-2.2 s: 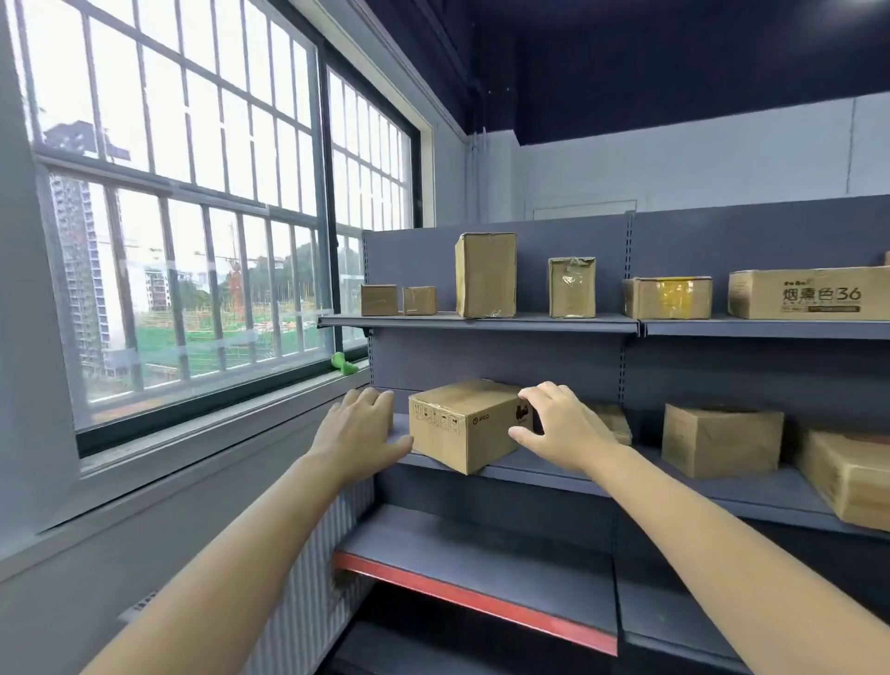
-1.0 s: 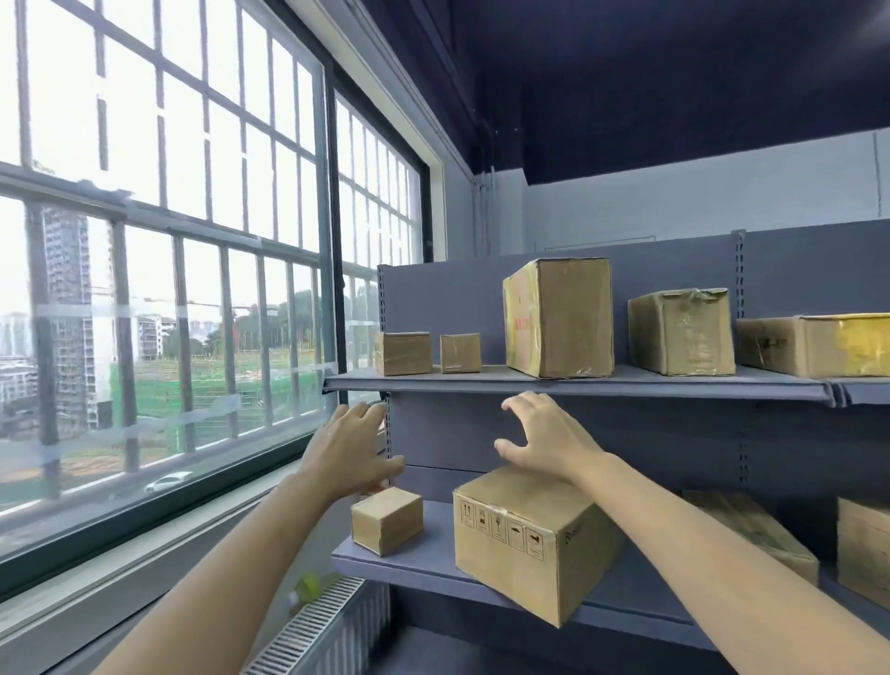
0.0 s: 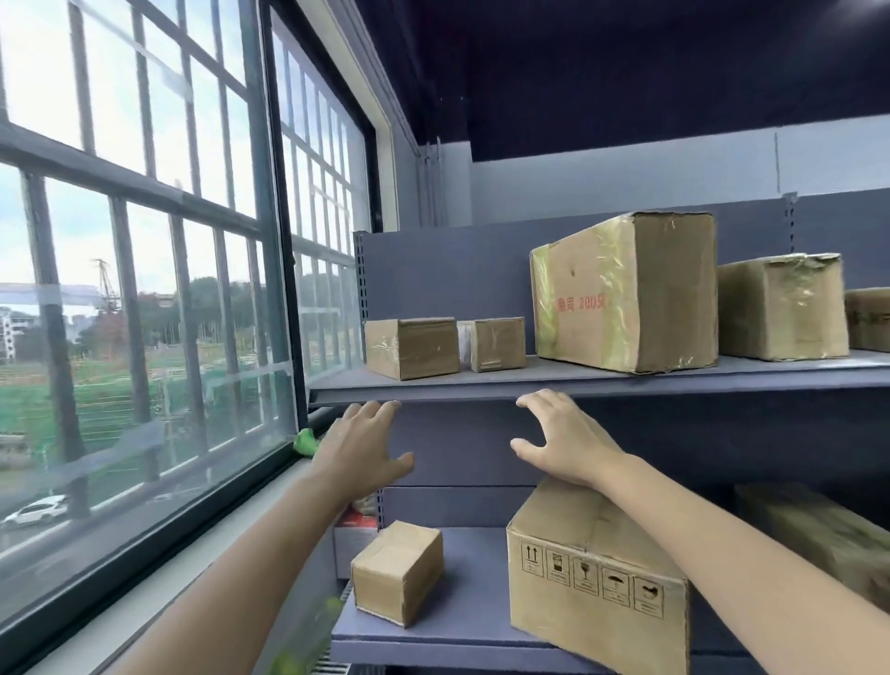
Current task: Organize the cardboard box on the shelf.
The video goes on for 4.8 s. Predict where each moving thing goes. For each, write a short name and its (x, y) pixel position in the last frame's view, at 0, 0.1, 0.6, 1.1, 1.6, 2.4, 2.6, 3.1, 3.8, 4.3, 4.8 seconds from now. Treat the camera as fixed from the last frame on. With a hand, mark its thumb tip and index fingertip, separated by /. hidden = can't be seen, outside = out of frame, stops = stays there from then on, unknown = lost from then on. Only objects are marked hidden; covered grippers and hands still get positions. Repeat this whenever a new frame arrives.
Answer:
small cardboard box with yellow-cornered label: (412, 348) (412, 348) (412, 348) (412, 348) (410, 349) (411, 339) (406, 340) (397, 345) (371, 327) (377, 322) (382, 354)
left hand: (415, 449)/(399, 393) (410, 447)/(398, 395) (403, 387)/(392, 347) (389, 346)/(373, 317) (398, 342)/(388, 316) (386, 346)/(388, 348) (379, 355)/(381, 357) (371, 328)/(383, 350) (340, 314)/(306, 296) (337, 310)/(317, 287) (355, 365)/(323, 318)
right hand: (510, 434)/(514, 395) (503, 425)/(508, 387) (490, 371)/(495, 341) (442, 343)/(452, 318) (433, 342)/(451, 324) (423, 318)/(418, 294) (416, 326)/(407, 303) (415, 337)/(418, 319) (419, 338)/(404, 309) (416, 346)/(442, 323) (418, 347)/(426, 307)

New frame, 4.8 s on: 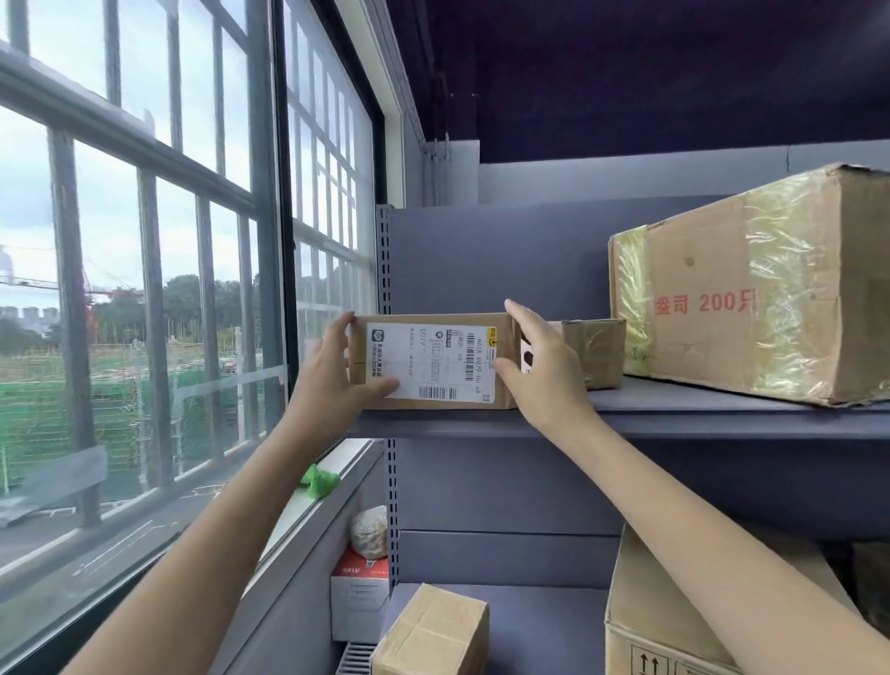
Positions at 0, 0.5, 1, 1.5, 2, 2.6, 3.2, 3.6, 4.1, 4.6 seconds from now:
small cardboard box with wide white label: (581, 353) (581, 353) (568, 353) (601, 359) (692, 351) (678, 292) (704, 305) (654, 354) (631, 352) (652, 352)
left hand: (397, 377)/(351, 307) (397, 374)/(366, 304) (395, 359)/(370, 302) (445, 349)/(431, 296) (590, 335)/(556, 297) (599, 328)/(574, 349) (645, 346)/(623, 319) (594, 358)/(527, 294) (570, 362)/(552, 304) (594, 360)/(562, 299)
right hand: (496, 354)/(507, 296) (492, 368)/(501, 299) (540, 343)/(567, 305) (618, 348)/(617, 321) (730, 318)/(723, 281) (658, 334)/(647, 314) (700, 341)/(698, 290) (702, 345)/(693, 302) (677, 355)/(677, 303) (717, 361)/(698, 326)

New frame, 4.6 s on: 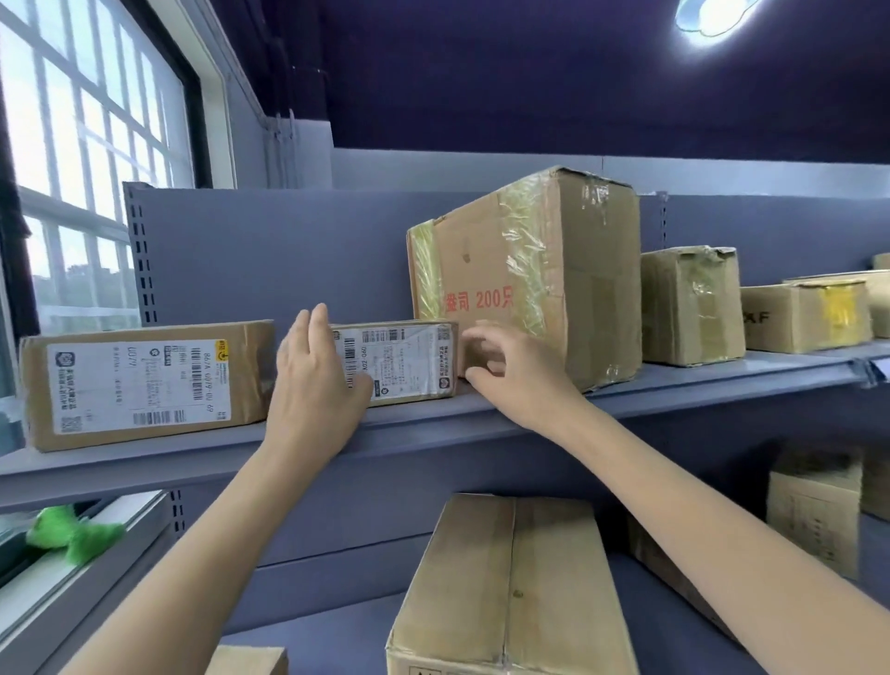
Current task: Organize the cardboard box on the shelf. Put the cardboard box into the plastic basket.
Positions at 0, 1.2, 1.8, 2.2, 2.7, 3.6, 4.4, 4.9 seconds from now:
small cardboard box with wide white label: (385, 363) (358, 361) stops
large taped cardboard box with red print and handwriting: (528, 278) (631, 283) (728, 286) (818, 293) (749, 282) (738, 300) (747, 412) outside
left hand: (356, 369)/(317, 302) (632, 228)/(574, 182) (707, 157)/(711, 155) (843, 330)/(742, 307) (651, 334)/(700, 371) (700, 343)/(680, 317) (667, 442)/(672, 427) outside
right hand: (471, 362)/(457, 326) (708, 304)/(704, 298) (889, 180)/(841, 200) outside/(830, 364) outside/(858, 329) (885, 381)/outside (873, 427)/(879, 398) outside

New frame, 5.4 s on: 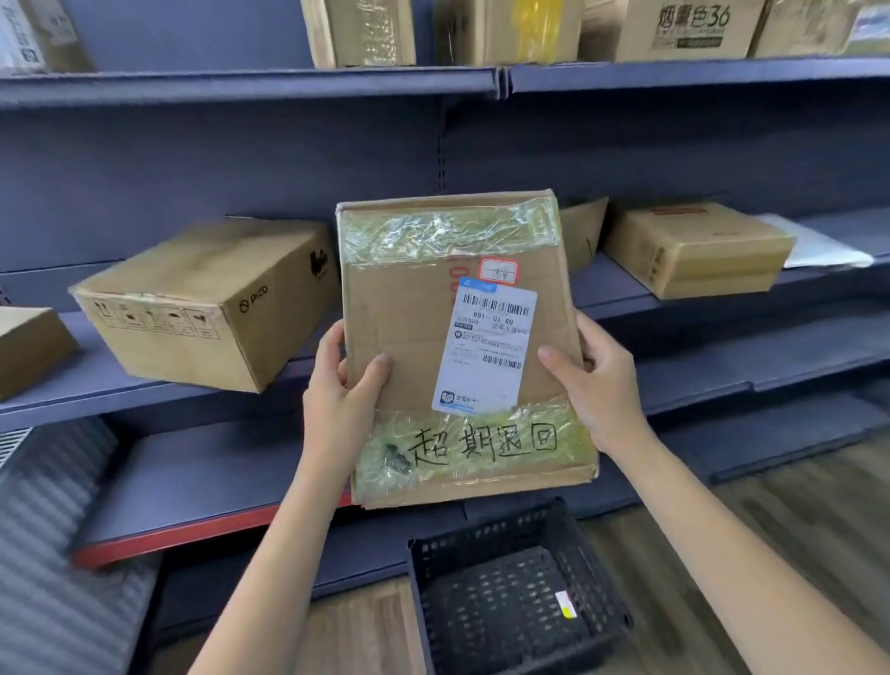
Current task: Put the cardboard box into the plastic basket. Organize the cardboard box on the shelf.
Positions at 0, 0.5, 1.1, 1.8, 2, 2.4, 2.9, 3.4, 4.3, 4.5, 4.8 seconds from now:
large taped cardboard box with red print and handwriting: (464, 348) (505, 446) (521, 546) (492, 564) (484, 563) (478, 574) (472, 595) (471, 608) (488, 544) stops
left hand: (384, 355)/(360, 317) (434, 461)/(419, 434) (470, 569)/(448, 551) (472, 582)/(440, 565) (462, 582)/(434, 565) (461, 601)/(433, 582) (465, 620)/(437, 602) (473, 644)/(450, 622) (457, 518)/(440, 496) (454, 460)/(432, 432) (450, 347)/(424, 310)
right hand: (539, 345)/(541, 306) (553, 455)/(551, 420) (559, 547)/(556, 526) (531, 576)/(522, 564) (520, 568)/(510, 554) (516, 582)/(505, 564) (510, 606)/(506, 589) (507, 616)/(498, 601) (489, 501)/(484, 476) (490, 446)/(484, 418) (497, 335)/(488, 299)

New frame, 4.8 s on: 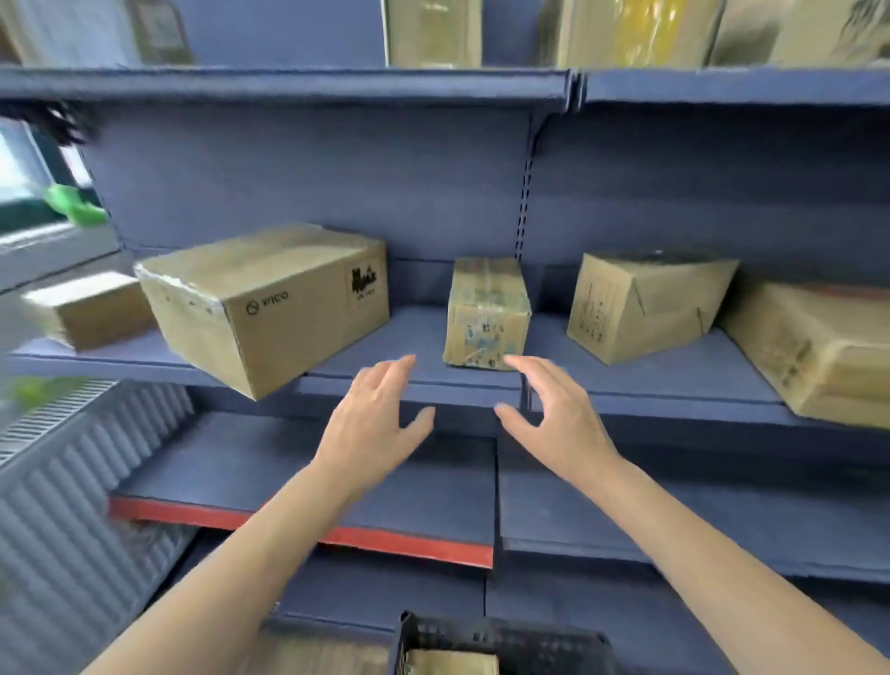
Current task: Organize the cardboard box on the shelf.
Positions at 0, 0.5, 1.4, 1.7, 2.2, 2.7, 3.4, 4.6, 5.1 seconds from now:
medium cardboard box with red-cornered label: (432, 32) (432, 32) (432, 32) (434, 8) outside outside outside outside (276, 5)
left hand: (430, 402)/(413, 348) (363, 87)/outside outside outside outside outside outside outside (205, 23)/(174, 1)
right hand: (497, 402)/(500, 352) (506, 86)/(514, 13) outside (448, 20)/outside (370, 12)/outside (351, 10)/(426, 17) outside outside (330, 38)/outside

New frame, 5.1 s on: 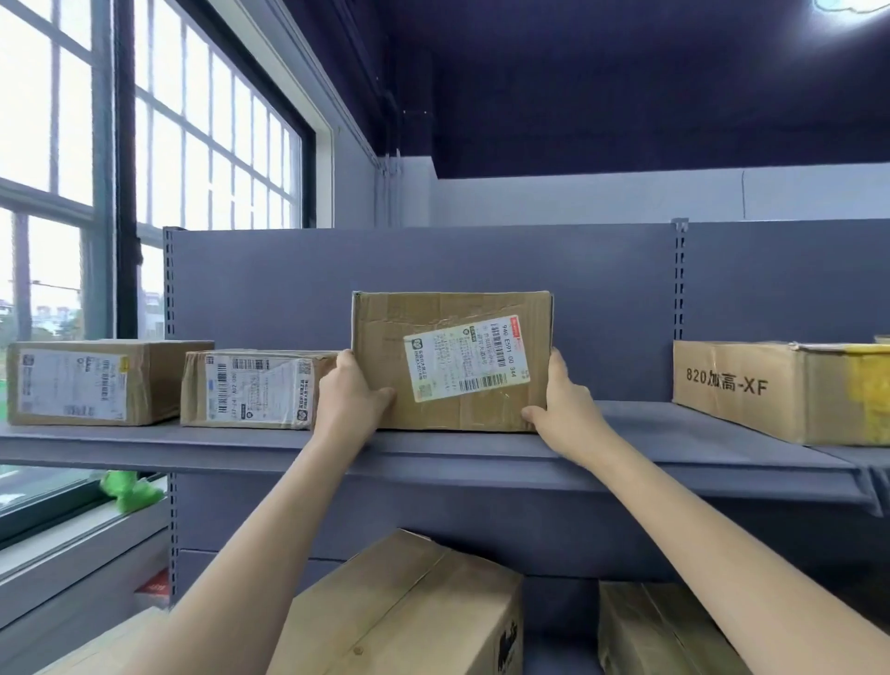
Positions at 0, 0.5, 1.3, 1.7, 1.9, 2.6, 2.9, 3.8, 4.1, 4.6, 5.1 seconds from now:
medium cardboard box with red-cornered label: (452, 362) (449, 360) (474, 362) stops
cardboard box with yellow tape stripe: (786, 392) (786, 392) (785, 394) (806, 403) (814, 402) (839, 445) (823, 352) (806, 313) (756, 305) (735, 390) (774, 461)
left hand: (390, 387)/(359, 367) (415, 391)/(388, 336) (813, 403)/(762, 392) (844, 371)/(814, 401) (847, 323)/(825, 354) outside/(841, 366) (872, 350)/(792, 310) outside outside/(790, 275) (876, 394)/(725, 321) (774, 425)/(750, 418)
right hand: (521, 402)/(548, 341) (608, 405)/(610, 370) outside outside outside outside outside outside outside outside outside

